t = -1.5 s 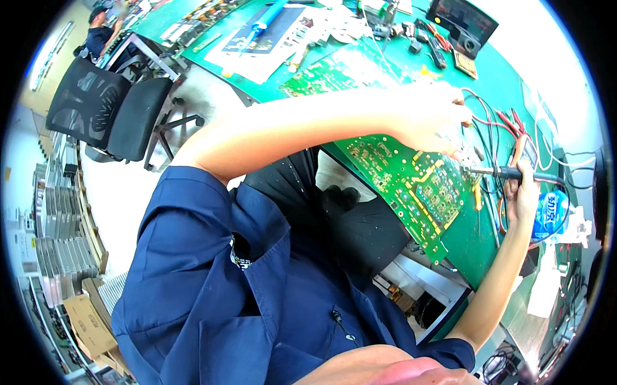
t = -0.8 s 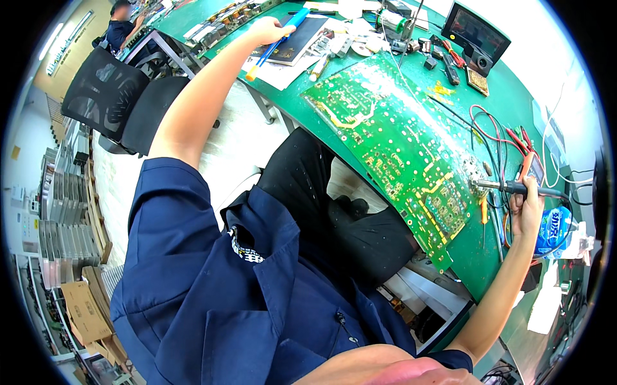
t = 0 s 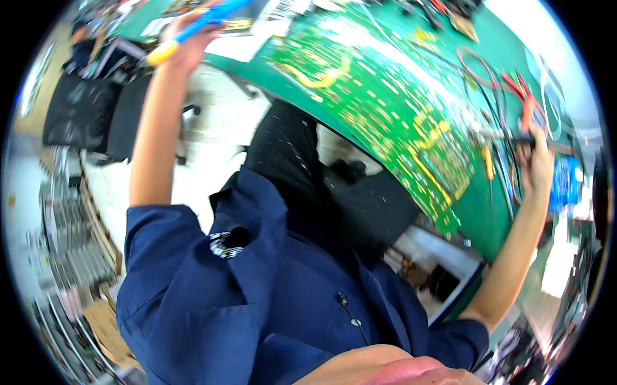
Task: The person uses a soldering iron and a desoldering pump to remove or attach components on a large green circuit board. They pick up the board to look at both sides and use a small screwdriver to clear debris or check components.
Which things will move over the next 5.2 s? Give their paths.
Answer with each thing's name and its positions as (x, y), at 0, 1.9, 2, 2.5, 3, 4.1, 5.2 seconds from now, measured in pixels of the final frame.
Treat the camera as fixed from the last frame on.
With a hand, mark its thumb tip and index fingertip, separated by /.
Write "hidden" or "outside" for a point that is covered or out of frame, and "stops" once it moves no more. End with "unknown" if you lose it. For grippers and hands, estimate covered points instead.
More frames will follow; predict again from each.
blue desoldering pump: (204, 21) (477, 114) (488, 125) (497, 140) (497, 140) (474, 114) (458, 112)
black soldering iron: (521, 138) (520, 130) (521, 131) (514, 131) stops
left hand: (192, 16)/(214, 5) outside (513, 25)/(510, 17) (521, 57)/(515, 40) (519, 55)/(516, 46) (460, 12)/(458, 6) (509, 78)/(481, 68)
right hand: (533, 123)/(530, 135) (538, 115)/(532, 122) (538, 114)/(532, 123) (537, 117)/(529, 121) (534, 117)/(527, 118) (533, 117)/(525, 108) (535, 118)/(531, 128)

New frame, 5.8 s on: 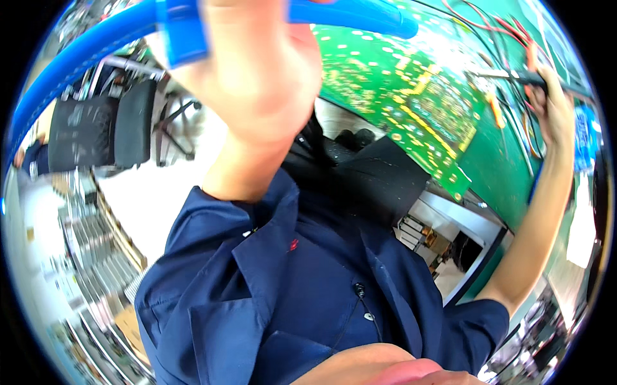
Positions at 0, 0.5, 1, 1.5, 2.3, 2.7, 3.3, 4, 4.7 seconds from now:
blue desoldering pump: (294, 10) (84, 144) (178, 128) (187, 132) (197, 83) (376, 54) (333, 54) (287, 34) (345, 35)
black soldering iron: (530, 78) (534, 81) (538, 84) (531, 77) hidden (551, 38) (541, 37) (473, 79) (477, 54)

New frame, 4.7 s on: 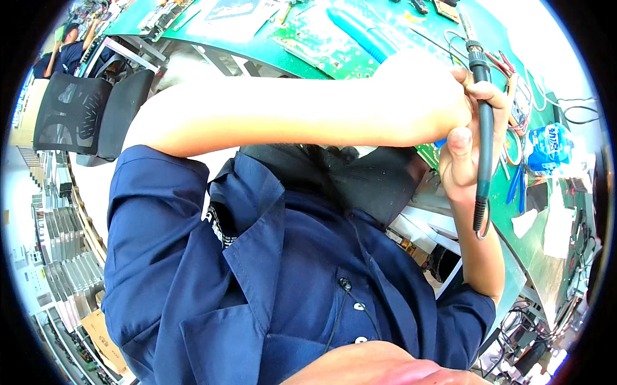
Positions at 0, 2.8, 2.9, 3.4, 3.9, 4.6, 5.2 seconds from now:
blue desoldering pump: (384, 53) (356, 63) stops
black soldering iron: (481, 77) hidden (508, 107) stops
left hand: (440, 120)/(442, 110) outside outside outside stops

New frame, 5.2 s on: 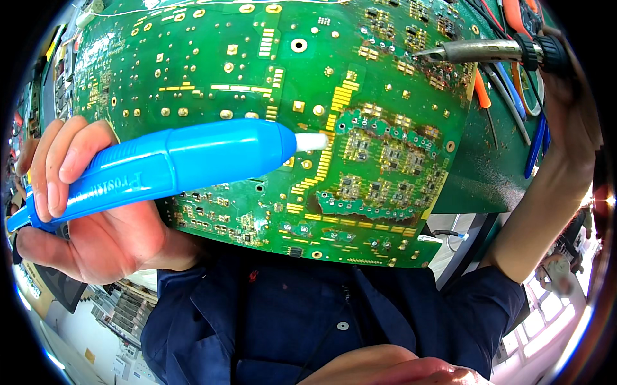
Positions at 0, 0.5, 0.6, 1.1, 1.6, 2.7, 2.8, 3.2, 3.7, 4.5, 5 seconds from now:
blue desoldering pump: (156, 167) (156, 163) (156, 162) (155, 158) (154, 156) (177, 350) outside hidden hidden outside outside
black soldering iron: (542, 53) (544, 65) (545, 65) (539, 53) (534, 46) (515, 27) (514, 26) (496, 18) (474, 23) (466, 24) (450, 24)

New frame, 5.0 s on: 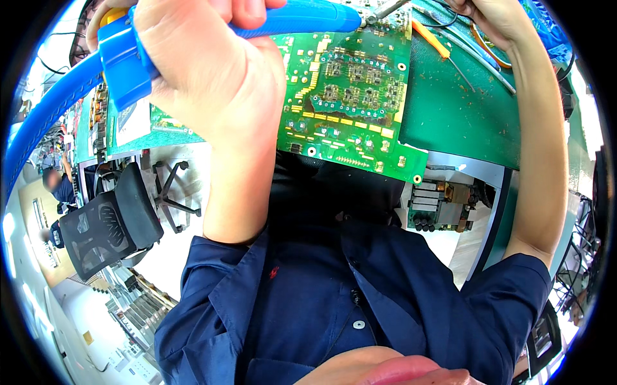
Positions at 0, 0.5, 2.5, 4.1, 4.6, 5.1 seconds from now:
blue desoldering pump: (236, 27) (250, 29) (246, 101) (256, 114) (242, 105) (67, 101)
black soldering iron: (393, 7) (395, 7) outside hidden (480, 8) hidden
left hand: outside/(166, 5) outside/(174, 35) (187, 131)/(186, 100) (181, 159)/(184, 100) (184, 136)/(186, 98) (22, 161)/(30, 124)

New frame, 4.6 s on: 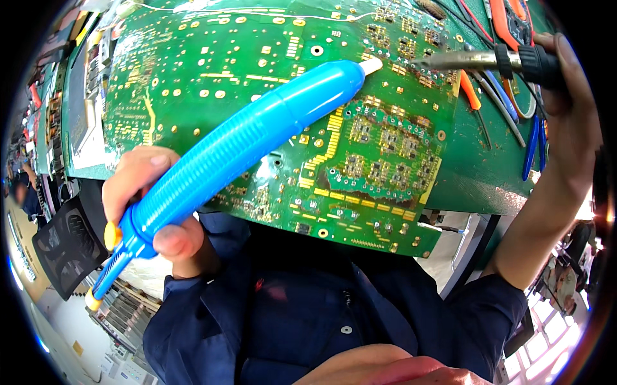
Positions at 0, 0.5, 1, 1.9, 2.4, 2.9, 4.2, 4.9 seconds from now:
blue desoldering pump: (224, 154) hidden (225, 150) (193, 88) (174, 99) (79, 155) (85, 87) (85, 87)
black soldering iron: (525, 63) hidden hidden hidden (571, 213) hidden (522, 29) (512, 43)
thin silver solder wire: (255, 13) (255, 13) (255, 13) (255, 13) (255, 13) (255, 13) (382, 20) (389, 61)

